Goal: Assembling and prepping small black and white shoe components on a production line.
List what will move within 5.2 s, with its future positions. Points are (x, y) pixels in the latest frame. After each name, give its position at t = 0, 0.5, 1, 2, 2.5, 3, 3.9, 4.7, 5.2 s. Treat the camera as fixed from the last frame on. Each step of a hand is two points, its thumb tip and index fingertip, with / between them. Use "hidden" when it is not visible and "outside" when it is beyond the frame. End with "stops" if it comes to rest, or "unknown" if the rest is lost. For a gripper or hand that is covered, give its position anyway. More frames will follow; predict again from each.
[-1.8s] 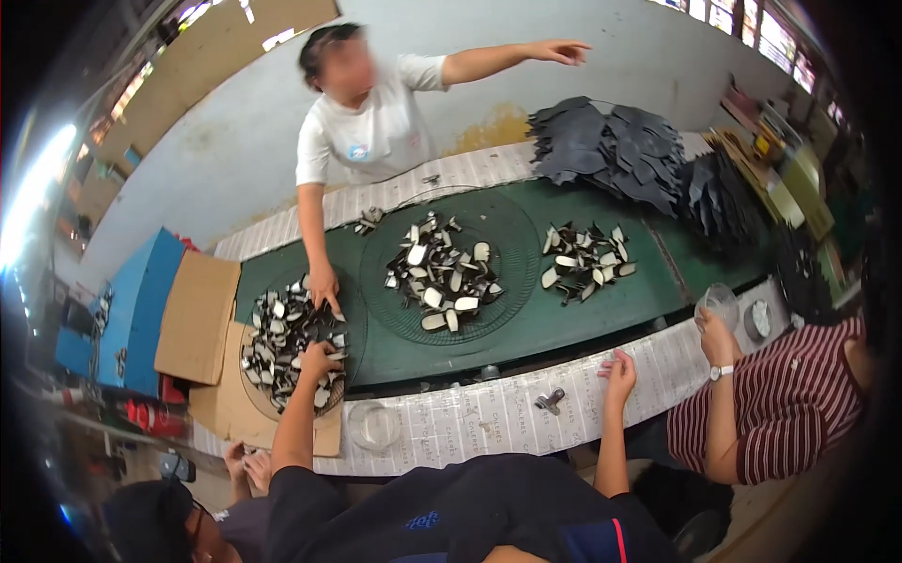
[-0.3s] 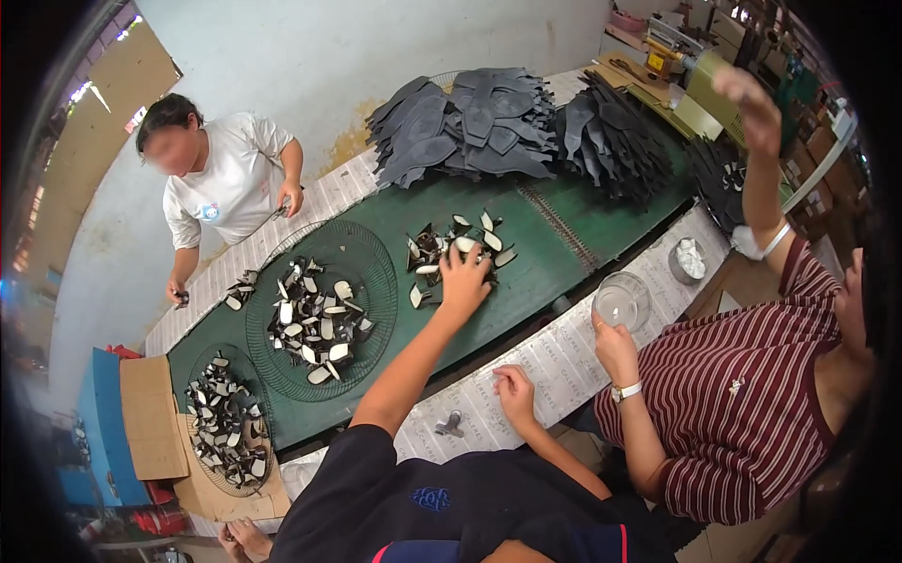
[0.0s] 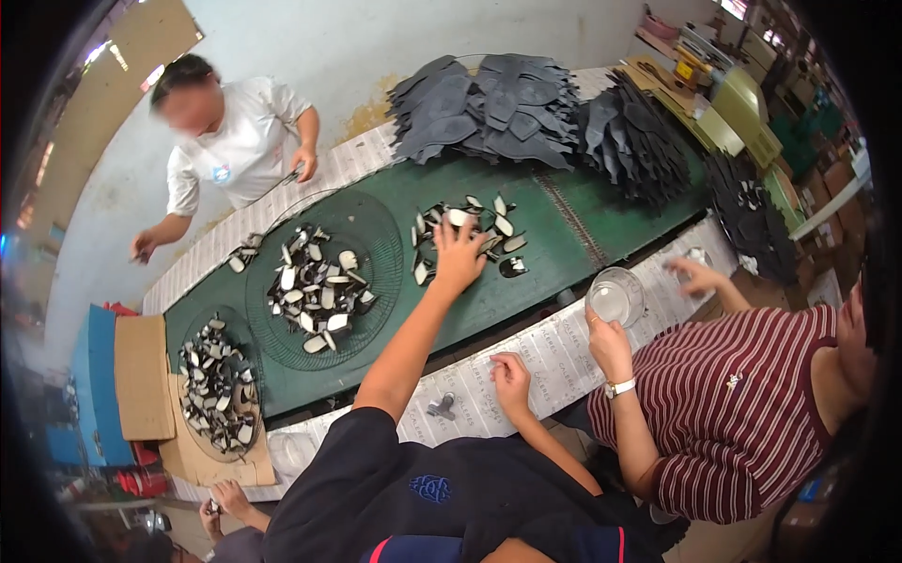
metal binder clip with white pad: (441, 408) (441, 408) (444, 409) (459, 440) (460, 443) (473, 397) (431, 488) (469, 400) (470, 398)
handful of black and white shoe heels: (459, 221) (446, 252) (446, 252) hidden hidden hidden hidden hidden hidden
left hand: (484, 257)/(489, 237) (451, 309)/(467, 295) (373, 457)/(376, 447) (363, 451)/(370, 458) (365, 456)/(370, 462) stops
right hand: (501, 366)/(495, 360) (503, 365)/(497, 361) (453, 413)/(461, 402) (478, 436)/(468, 430) (482, 445)/(469, 434) (491, 397)/(483, 385) (449, 490)/(448, 469) (481, 406)/(472, 394) (483, 404)/(473, 391)

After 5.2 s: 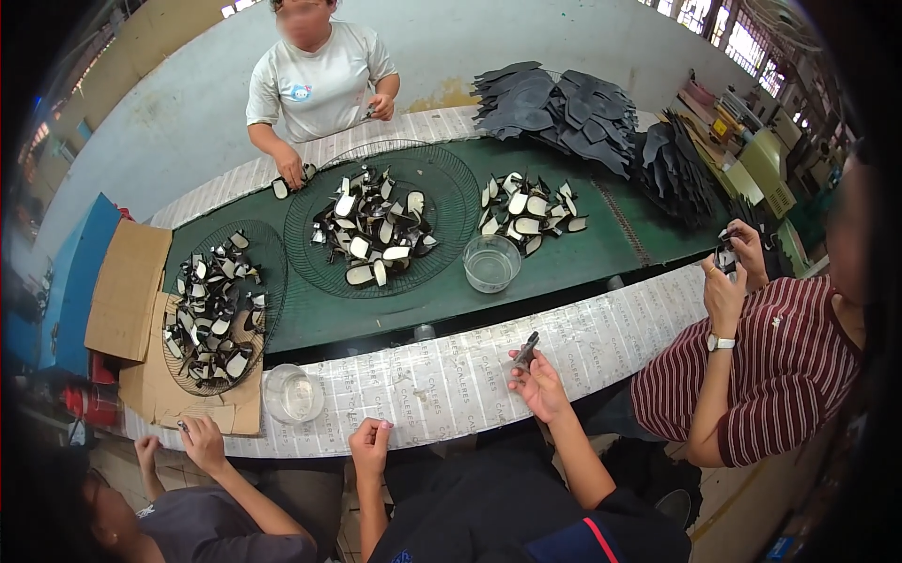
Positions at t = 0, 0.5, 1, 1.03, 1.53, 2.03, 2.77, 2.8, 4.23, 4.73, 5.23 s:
metal binder clip with white pad: (526, 352) (529, 351) (529, 353) (530, 352) (529, 369) (524, 385) (538, 349) (537, 348) (515, 362) (525, 357) (498, 260)
right hand: (536, 362)/(524, 350) (538, 362)/(525, 348) (538, 361)/(526, 347) (539, 360)/(527, 347) (533, 379)/(516, 365) (536, 386)/(519, 376) (550, 360)/(538, 346) (548, 360)/(536, 346) (528, 366)/(515, 356) (534, 362)/(523, 353) (506, 264)/(505, 255)

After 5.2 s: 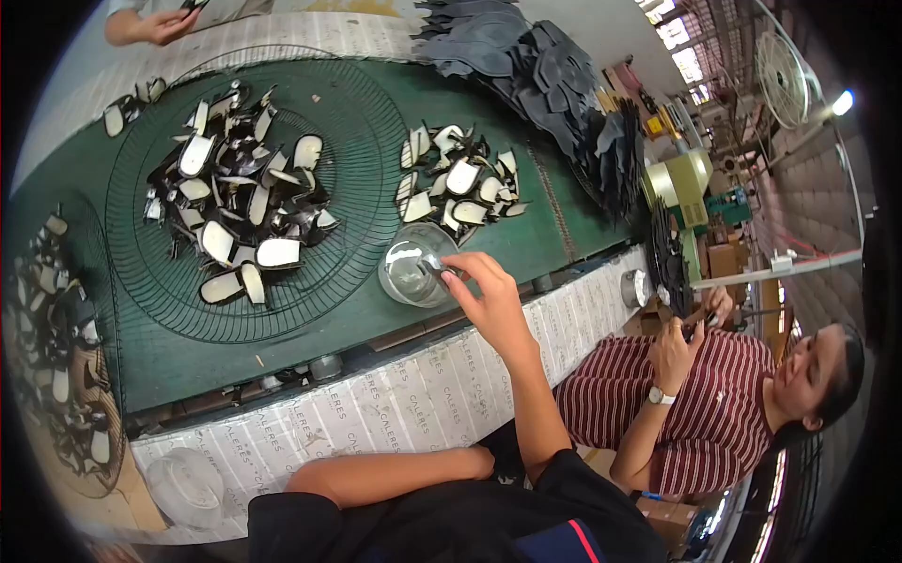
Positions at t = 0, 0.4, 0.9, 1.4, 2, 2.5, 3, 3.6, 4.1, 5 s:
metal binder clip with white pad: (438, 269) (423, 264) (456, 258) (465, 271) (490, 277) (489, 299) (490, 310) (492, 306) (495, 306) (496, 495)
black and white shoe heel: hidden hidden hidden hidden hidden hidden hidden hidden (481, 225) (396, 481)
left hand: (479, 464)/(476, 454) (476, 473)/(475, 466) (461, 479)/(462, 475) (480, 479)/(481, 473) (482, 471)/(482, 464) (479, 458)/(472, 448) (463, 470)/(459, 454) (463, 189)/(486, 175) (484, 246)/(479, 235) (399, 498)/(384, 457)
right hand: (450, 278)/(450, 263) (435, 273)/(432, 260) (470, 262)/(468, 249) (485, 281)/(481, 268) (504, 294)/(504, 280) (498, 314)/(500, 303) (508, 316)/(503, 302) (509, 312)/(502, 301) (512, 311)/(505, 301) (517, 488)/(523, 477)

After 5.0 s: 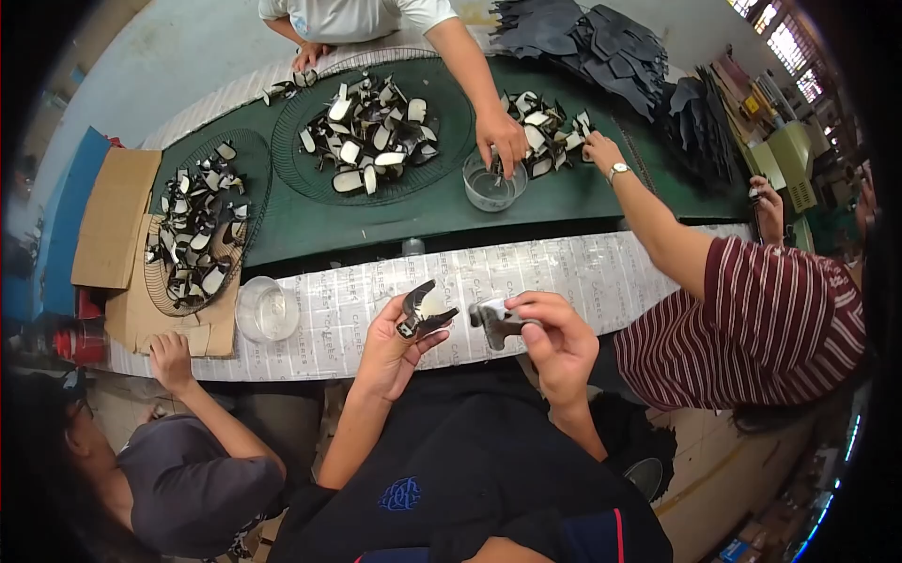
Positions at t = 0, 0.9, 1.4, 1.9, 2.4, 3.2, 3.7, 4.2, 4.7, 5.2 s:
metal binder clip with white pad: (495, 321) (471, 376) (488, 328) (498, 309) (512, 329) (508, 316) (490, 326) (507, 314) (534, 284) (529, 285)
black and white shoe heel: (424, 311) (444, 336) (450, 326) (459, 323) (455, 324) (456, 320) (454, 322) (458, 320) (432, 350) (405, 353)
left hand: (418, 320)/(424, 293) (427, 349)/(428, 318) (441, 341)/(443, 313) (447, 338)/(447, 311) (433, 332)/(444, 319) (436, 327)/(443, 324) (436, 325)/(445, 325) (436, 323)/(445, 323) (410, 355)/(438, 332) (403, 359)/(426, 344)
right hand: (521, 327)/(523, 306) (493, 384)/(494, 367) (494, 349)/(492, 329) (499, 331)/(501, 311) (527, 337)/(535, 317) (514, 332)/(521, 312) (501, 347)/(508, 324) (512, 334)/(518, 315) (554, 282)/(549, 272) (549, 284)/(542, 276)

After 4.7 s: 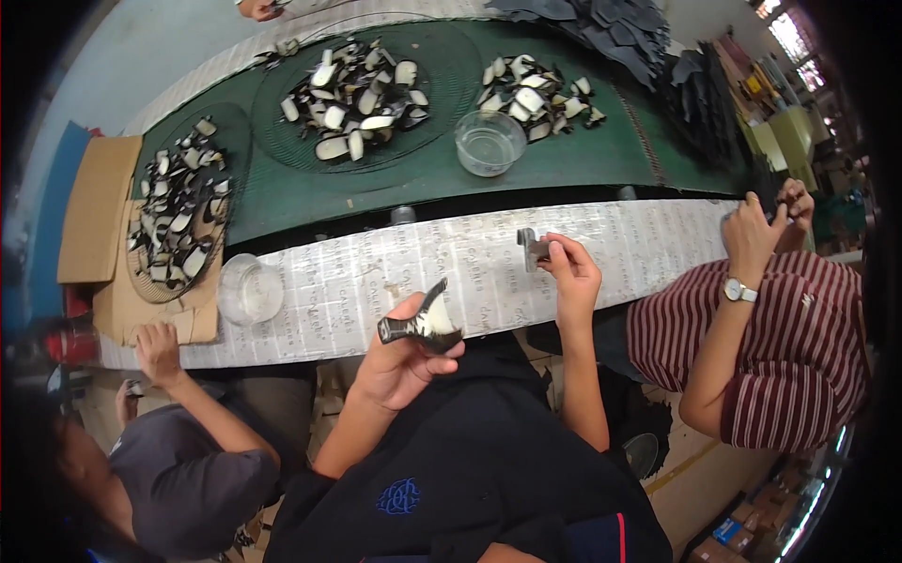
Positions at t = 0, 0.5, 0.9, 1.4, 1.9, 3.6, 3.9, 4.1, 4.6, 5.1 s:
metal binder clip with white pad: (533, 249) (527, 250) (574, 310) (508, 328) (565, 255) (511, 251) stops
black and white shoe heel: (424, 322) (394, 327) (459, 301) (477, 308) (421, 345) hidden hidden hidden hidden hidden
left hand: (400, 329)/(430, 302) (393, 334)/(417, 315) (441, 305)/(440, 279) (462, 317)/(459, 287) (408, 343)/(424, 320) (79, 468)/(74, 463) (116, 352)/(120, 341) (137, 334)/(143, 328) (145, 329)/(152, 333) (145, 319)/(153, 322)
right hand: (555, 247)/(549, 237) (548, 250)/(541, 242) (593, 321)/(598, 299) (517, 364)/(525, 344) (596, 261)/(589, 248) (531, 253)/(523, 246) stops

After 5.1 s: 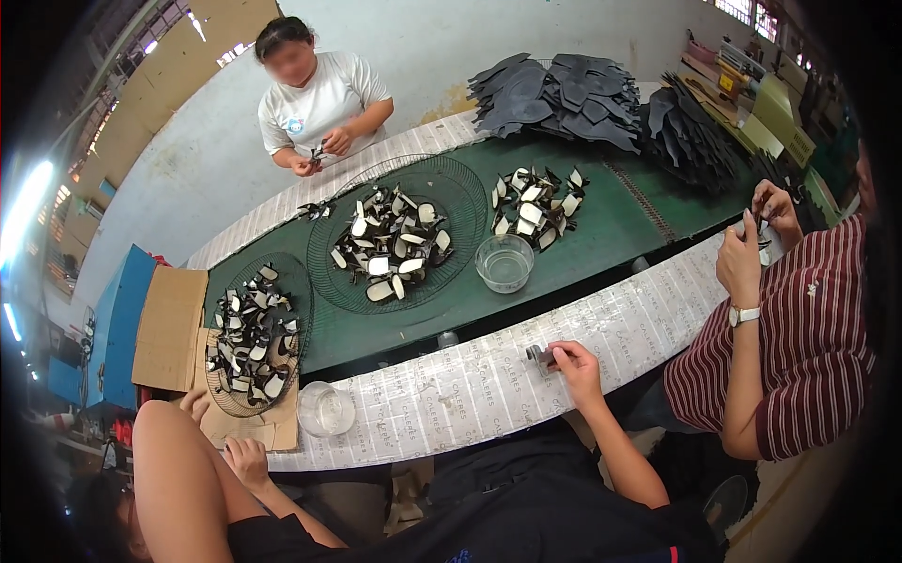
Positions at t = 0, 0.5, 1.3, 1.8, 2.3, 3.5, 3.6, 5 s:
metal binder clip with white pad: (541, 358) (540, 357) (526, 343) (537, 340) (541, 335) (547, 326) (546, 325) (473, 404)
left hand: (229, 428)/(237, 431) (240, 394)/(254, 391) (528, 211)/(525, 195) (516, 177)/(508, 161) (442, 302)/(461, 301) (503, 378)/(506, 364) (499, 381)/(502, 367) (445, 401)/(462, 385)
right hand: (557, 352)/(551, 347) (555, 352)/(549, 347) (552, 336)/(545, 332) (550, 331)/(541, 328) (558, 323)/(549, 318) (559, 319)/(551, 319) (562, 318)/(554, 317) (491, 425)/(479, 407)

